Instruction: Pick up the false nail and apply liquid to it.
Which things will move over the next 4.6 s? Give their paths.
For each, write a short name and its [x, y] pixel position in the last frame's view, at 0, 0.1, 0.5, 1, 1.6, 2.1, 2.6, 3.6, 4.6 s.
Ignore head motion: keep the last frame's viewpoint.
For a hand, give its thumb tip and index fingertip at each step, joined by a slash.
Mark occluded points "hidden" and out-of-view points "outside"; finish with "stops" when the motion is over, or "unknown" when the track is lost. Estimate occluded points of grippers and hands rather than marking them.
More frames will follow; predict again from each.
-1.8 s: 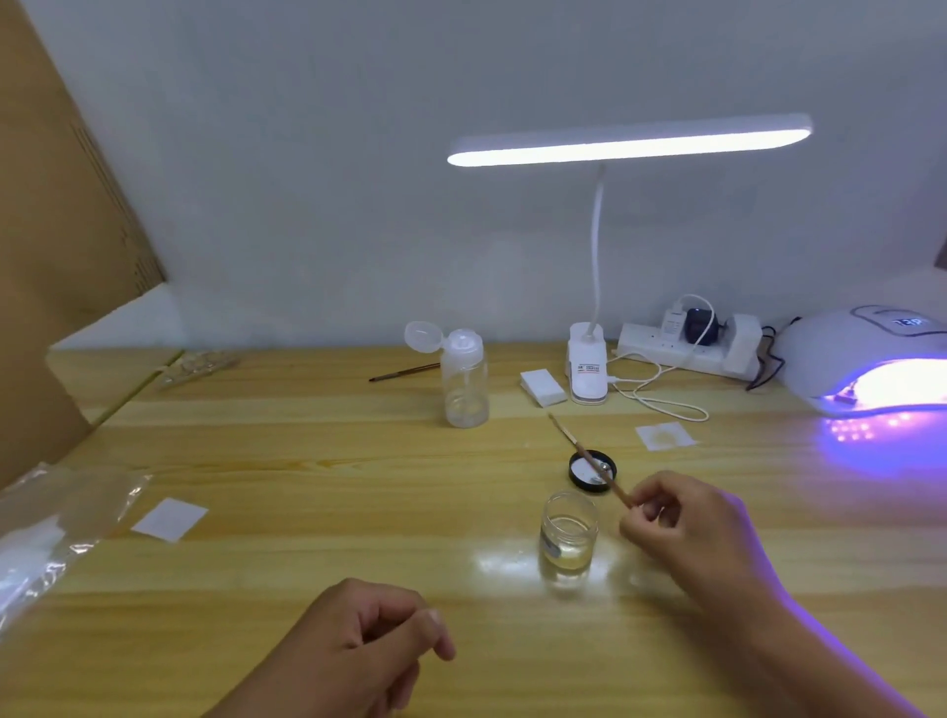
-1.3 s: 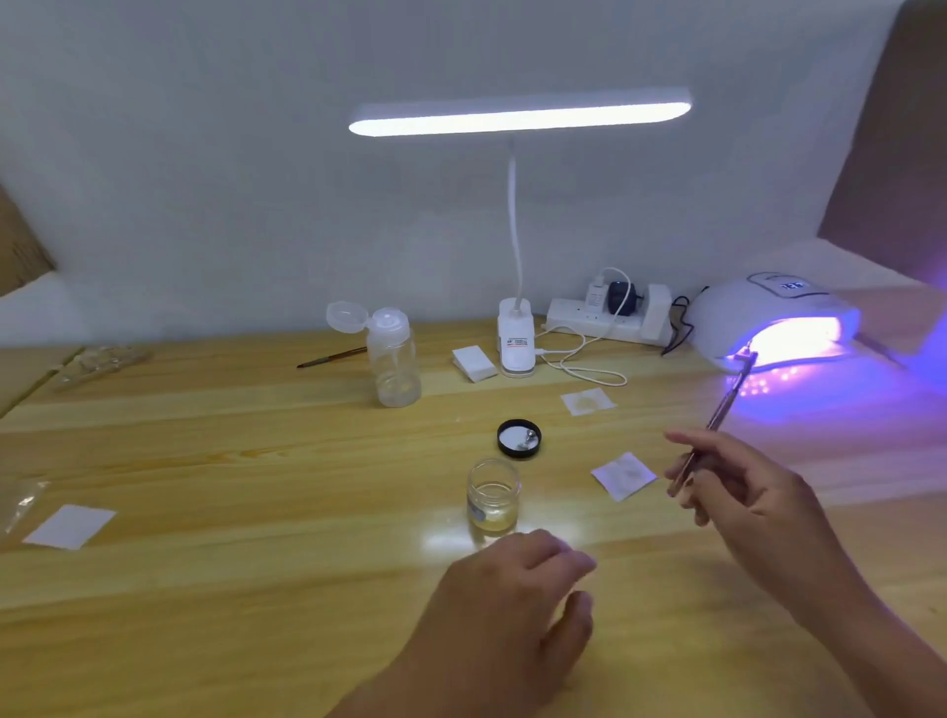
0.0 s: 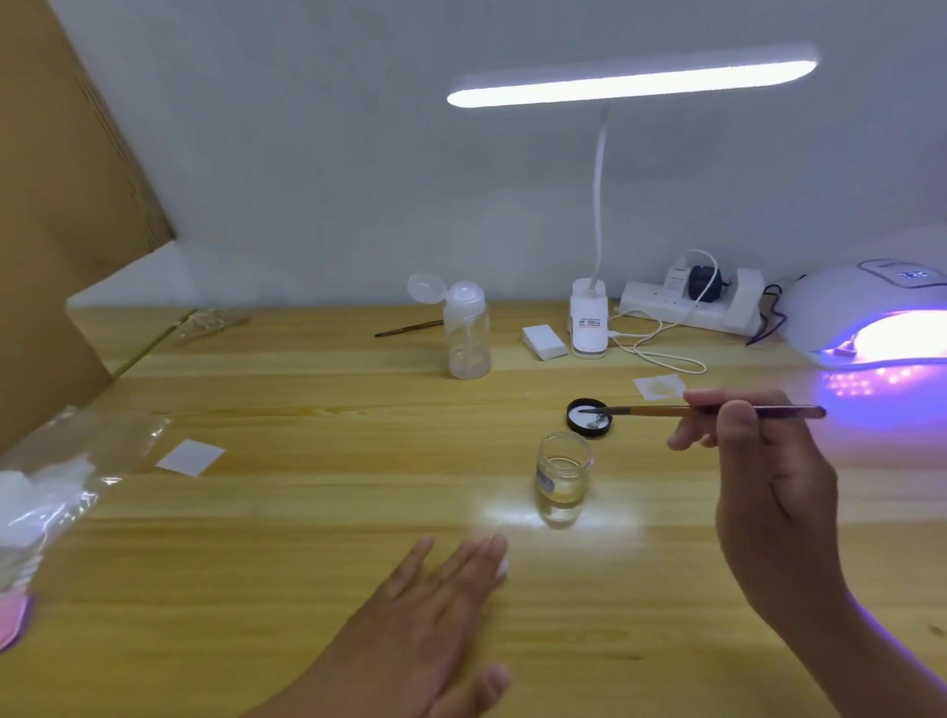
brown-handled nail brush: [701, 410] [706, 405] [677, 409] [682, 433] [671, 443] hidden hidden hidden [633, 418]
stained white wipe: [500, 565] [466, 572] [470, 511] [553, 640] [459, 418] [520, 422] stops
wooden stand with false nails: [213, 323] [213, 323] [213, 323] [213, 323] [213, 323] [213, 323] hidden hidden [555, 556]
left hand: [502, 639]/[488, 562] [450, 615]/[470, 565] [460, 545]/[461, 527] outside [477, 452]/[455, 403] unknown
right hand: [738, 402]/[690, 400] [756, 390]/[707, 392] [721, 388]/[673, 396] [725, 408]/[684, 421] [708, 420]/[663, 442] unknown

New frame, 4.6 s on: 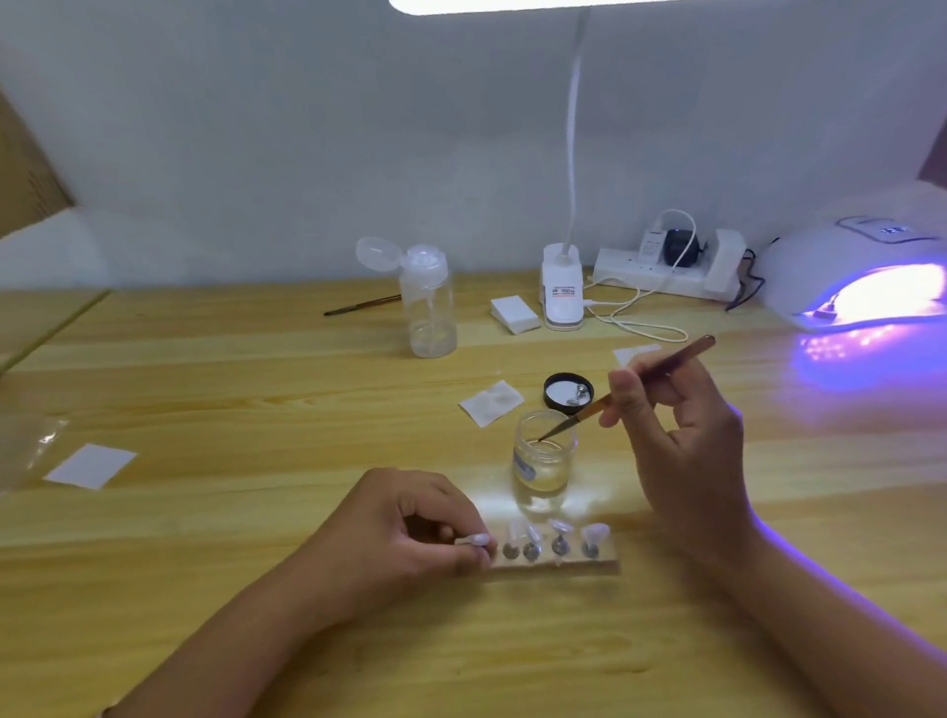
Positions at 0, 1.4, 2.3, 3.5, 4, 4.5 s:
brown-handled nail brush: [626, 389] [645, 393] [697, 375] [582, 517] hidden hidden
false nail on metal peg: [476, 542] [488, 543] [470, 483] [461, 466] stops
left hand: [491, 564]/[493, 552] [488, 551]/[493, 549] [479, 499]/[477, 486] [463, 479]/[463, 472] stops
right hand: [617, 369]/[623, 376] [640, 372]/[639, 381] [692, 348]/[670, 350] [514, 490]/[507, 476] unknown

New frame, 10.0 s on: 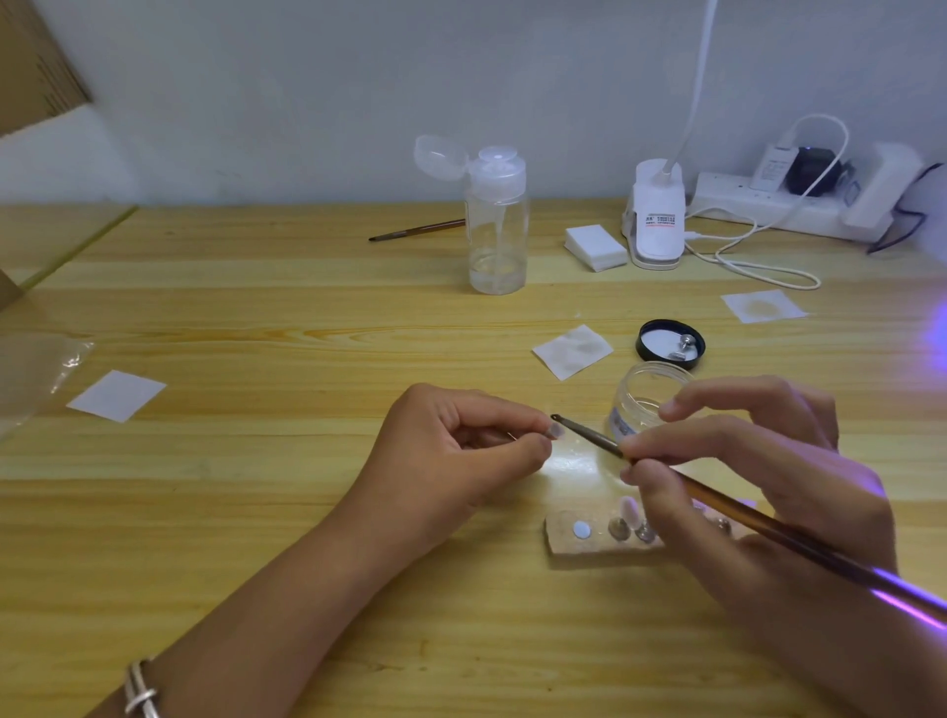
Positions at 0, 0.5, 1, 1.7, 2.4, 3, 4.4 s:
brown-handled nail brush: [749, 517] [753, 517] [758, 516] [773, 518] [774, 530] [771, 526] [762, 523]
left hand: [557, 446]/[568, 435] [549, 440]/[562, 432] [558, 433]/[565, 414] [551, 446]/[565, 434] [547, 453]/[569, 445] [550, 452]/[570, 444] [548, 440]/[562, 428]

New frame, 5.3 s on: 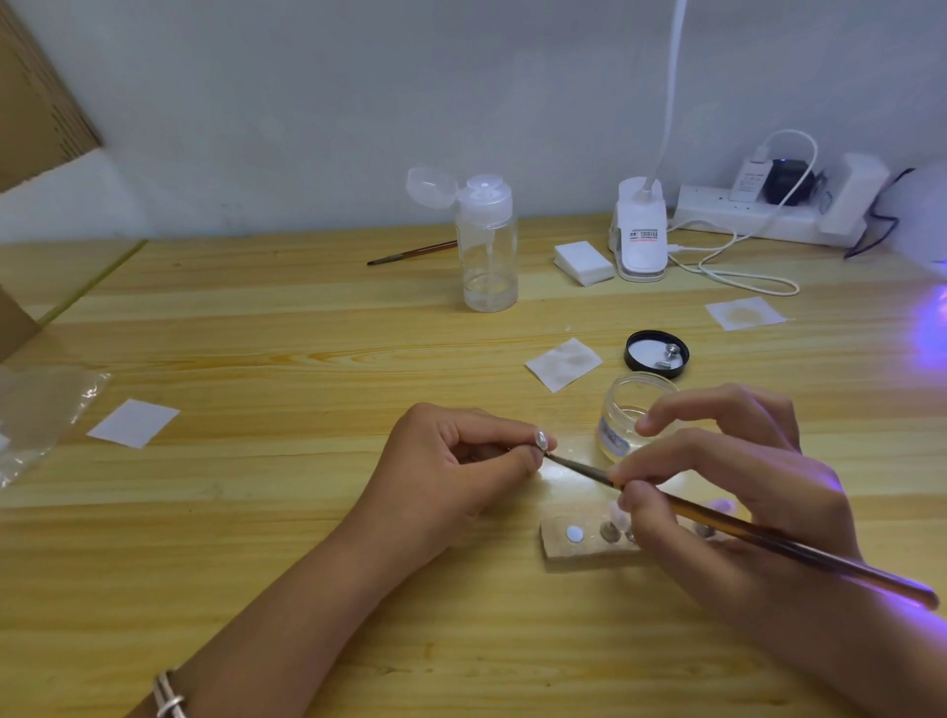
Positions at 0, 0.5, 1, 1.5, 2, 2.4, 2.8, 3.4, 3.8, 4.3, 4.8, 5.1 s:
brown-handled nail brush: [740, 529] [731, 523] [728, 521] [726, 519] [743, 534] [734, 526] [731, 530] [730, 505] [718, 509] [736, 530] stops
right hand: [632, 476]/[614, 479] [629, 472]/[609, 471] [629, 468]/[609, 469] [630, 468]/[609, 472] [641, 476]/[616, 486] [631, 475]/[608, 481] [627, 480]/[605, 484] [635, 460]/[613, 459] [627, 464]/[604, 458] [631, 482]/[607, 484] stops

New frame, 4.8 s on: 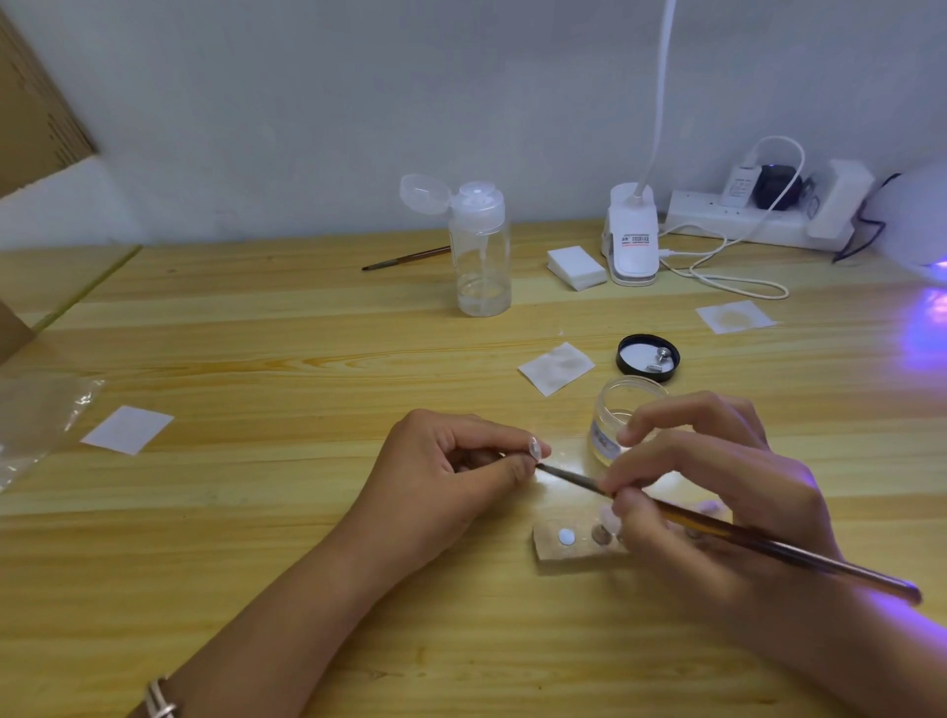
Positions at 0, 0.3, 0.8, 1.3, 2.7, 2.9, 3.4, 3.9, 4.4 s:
brown-handled nail brush: [727, 530] [724, 530] [711, 506] [730, 522] [782, 460] [798, 390] [809, 358] [742, 382] [735, 384]
false nail on metal peg: [534, 447] [536, 450] [538, 449] [534, 450] [571, 521] [572, 524] [562, 528] stops
left hand: [539, 457]/[551, 439] [532, 459]/[549, 446] [534, 460]/[549, 446] [535, 458]/[548, 445] [600, 560]/[598, 514] [606, 566]/[583, 525] [612, 544]/[594, 525] [617, 527]/[611, 527] [618, 513]/[596, 522]
right hand: [621, 481]/[600, 485] [624, 487]/[599, 491] [620, 469]/[601, 469] [628, 488]/[609, 496] [687, 411]/[666, 421] [704, 353]/[709, 337] [714, 373]/[708, 380] [666, 396]/[669, 404] [667, 405]/[663, 407]

